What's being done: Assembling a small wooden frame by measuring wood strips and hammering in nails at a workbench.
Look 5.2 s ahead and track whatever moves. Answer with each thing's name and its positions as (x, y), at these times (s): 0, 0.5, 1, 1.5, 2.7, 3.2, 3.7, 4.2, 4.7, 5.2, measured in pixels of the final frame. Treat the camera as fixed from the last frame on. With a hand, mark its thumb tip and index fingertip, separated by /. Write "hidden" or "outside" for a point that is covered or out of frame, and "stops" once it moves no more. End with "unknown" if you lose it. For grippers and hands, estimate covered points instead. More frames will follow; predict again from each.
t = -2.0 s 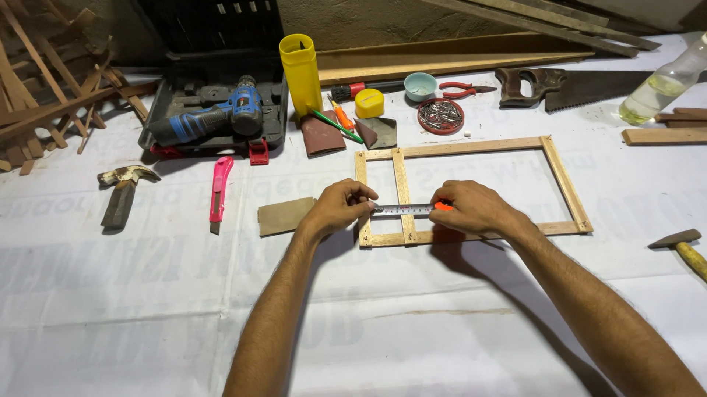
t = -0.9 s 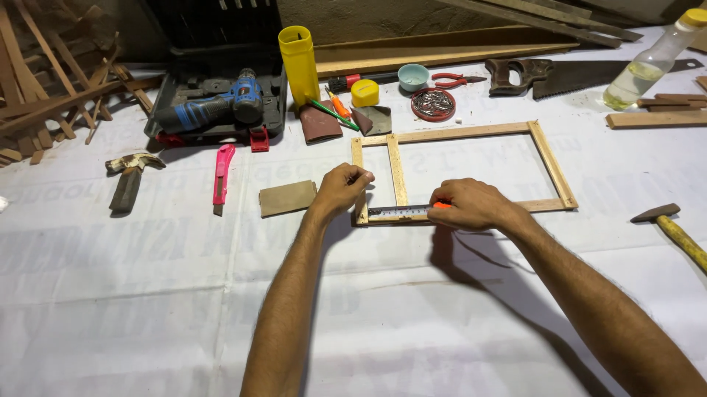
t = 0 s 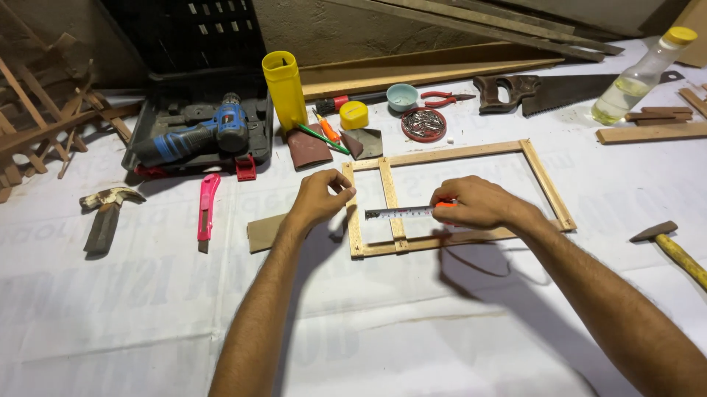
orange tape measure: (446, 206) (421, 160) (414, 159) (422, 159) (360, 239) (262, 227) (277, 196) (286, 199) stops
left hand: (353, 192)/(346, 188) (348, 183)/(341, 162) (351, 187)/(342, 163) (342, 178)/(336, 154) (259, 250)/(256, 242) (240, 238)/(241, 230) (240, 220)/(241, 210) (274, 206)/(273, 199) (372, 232)/(370, 217) (379, 230)/(371, 213)
right hand: (437, 213)/(439, 209) (410, 157)/(414, 156) (404, 159)/(409, 160) (413, 164)/(417, 163) (334, 265)/(332, 238) (243, 265)/(250, 217) (260, 222)/(271, 169) (318, 185)/(332, 158) (398, 222)/(398, 208) (395, 230)/(393, 208)

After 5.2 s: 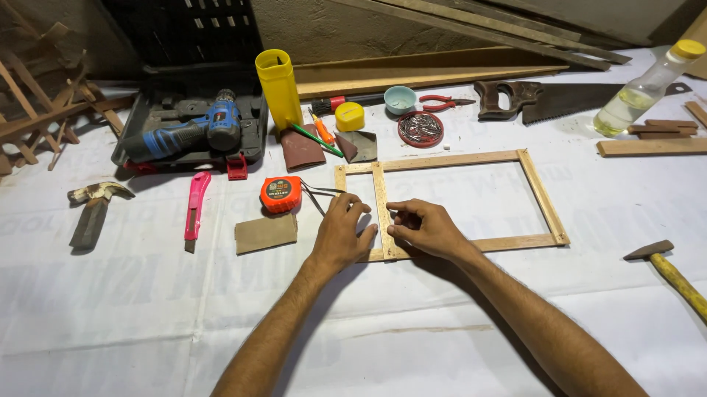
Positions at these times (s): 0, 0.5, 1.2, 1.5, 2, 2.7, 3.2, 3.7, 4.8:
orange tape measure: (281, 194) (281, 194) (281, 194) (281, 194) (281, 194) (264, 189) (306, 168) (438, 207) (413, 196)
left hand: (374, 228)/(366, 211) (352, 218)/(340, 203) (353, 224)/(340, 212) (355, 225)/(342, 216) (269, 216)/(258, 214) (229, 193)/(225, 184) (277, 169)/(286, 154) (384, 211)/(367, 209) (340, 198)/(342, 190)
right hand: (390, 229)/(389, 207) (391, 231)/(391, 208) (392, 237)/(391, 214) (396, 235)/(393, 218) (337, 218)/(334, 208) (268, 209)/(261, 169) (307, 203)/(280, 148) (434, 235)/(417, 192) (403, 198)/(402, 199)

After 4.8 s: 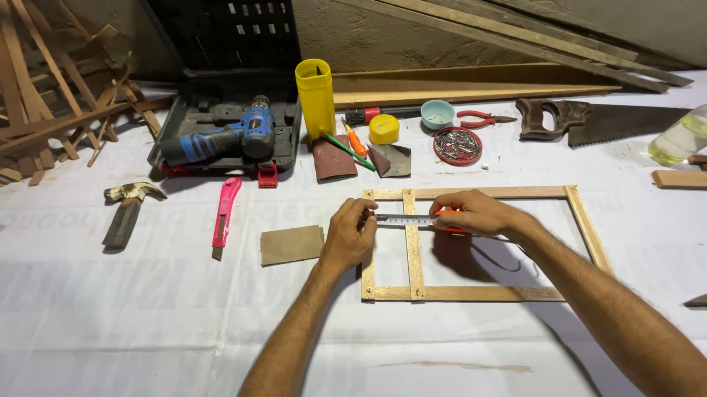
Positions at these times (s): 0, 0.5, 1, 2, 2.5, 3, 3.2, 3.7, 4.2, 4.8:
orange tape measure: (449, 221) (451, 221) (450, 227) (281, 214) (294, 217) (294, 217) (294, 217) (294, 217) hidden hidden
left hand: (372, 217)/(375, 209) (375, 218)/(377, 215) (370, 230)/(373, 222) (256, 217)/(252, 207) (305, 211)/(305, 206) (490, 219)/(490, 213) (552, 232)/(553, 228) (639, 224)/(639, 215) outside outside
right hand: (438, 222)/(435, 222) (439, 223)/(436, 223) (439, 232)/(435, 222) (283, 247)/(277, 197) (339, 245)/(342, 206) (535, 231)/(558, 239) (600, 234)/(617, 247) (691, 230)/(702, 226) outside outside

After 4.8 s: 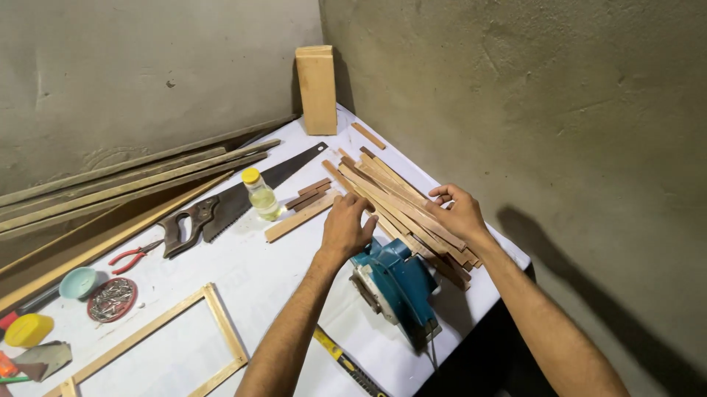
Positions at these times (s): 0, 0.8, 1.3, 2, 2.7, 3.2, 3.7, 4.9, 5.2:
light brown wood strip: hidden (404, 198) (402, 188) (411, 207) (416, 193) (429, 185) hidden hidden hidden
left hand: (376, 219)/(370, 212) (378, 209)/(372, 204) (394, 207)/(386, 201) (420, 241)/(407, 225) (431, 235)/(396, 232) (425, 232)/(404, 226) (403, 233)/(395, 222) (365, 236)/(363, 234) (367, 232)/(365, 231)
right hand: (427, 206)/(431, 196) (428, 239)/(438, 207) (437, 224)/(436, 210) (432, 234)/(429, 220) (427, 237)/(427, 221) (441, 225)/(441, 211) (429, 228)/(427, 222) (398, 239)/(401, 239) (388, 254)/(394, 244)

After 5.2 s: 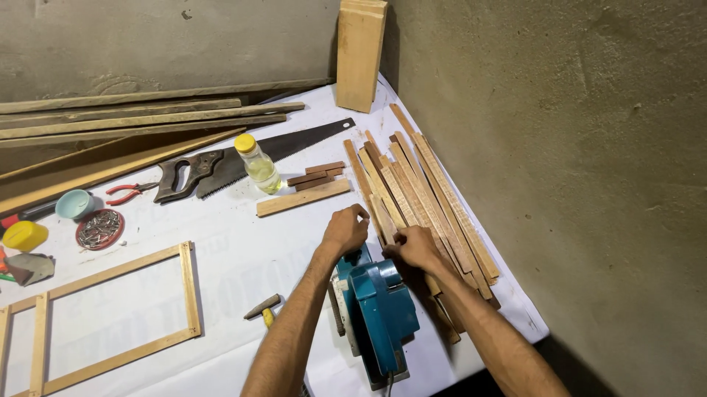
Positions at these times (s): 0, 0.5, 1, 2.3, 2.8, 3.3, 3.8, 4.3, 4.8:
short reddish wood strip: (386, 223) (393, 171) (275, 183) (47, 270) (45, 290) (33, 324) (70, 309) (78, 303) (79, 307)
left hand: (366, 221)/(365, 219) (376, 163)/(381, 161) (256, 164)/(268, 148) (34, 236)/(29, 221) (54, 268)/(72, 264) (38, 311)/(40, 308) (71, 317)/(61, 304) (103, 317)/(99, 295) (103, 320)/(98, 298)
right hand: (383, 251)/(395, 242) (405, 174)/(397, 184) (294, 190)/(286, 197) (118, 260)/(102, 273) (95, 274)/(106, 291) (70, 311)/(77, 316) (99, 306)/(108, 306) (109, 301)/(117, 302) (113, 304)/(120, 305)

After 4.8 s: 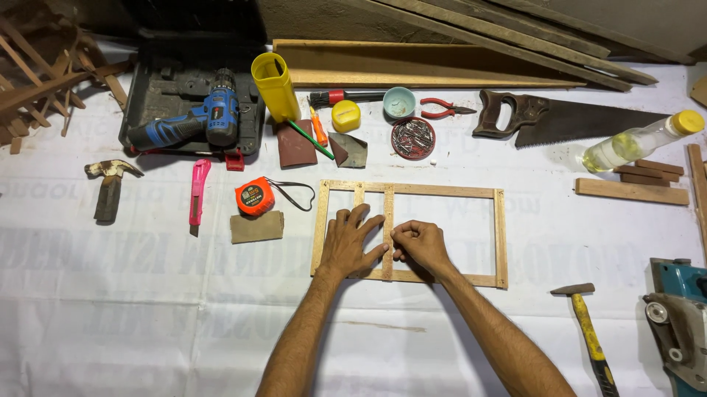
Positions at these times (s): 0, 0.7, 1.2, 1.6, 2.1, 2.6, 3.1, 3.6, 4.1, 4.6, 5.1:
short reddish wood strip: (388, 233) (408, 276) stops
short pale wood strip: hidden hidden hidden hidden outside outside outside outside outside (598, 303) (519, 273)
left hand: (387, 249)/(382, 219) (392, 241)/(396, 216) (528, 274)/(536, 252) outside outside outside outside outside outside (615, 318)/(597, 278) (523, 282)/(512, 257)
right hand: (395, 233)/(395, 235) (429, 235)/(433, 232) (577, 297)/(571, 286) outside outside outside outside outside outside (630, 366)/(601, 342) (533, 301)/(512, 303)

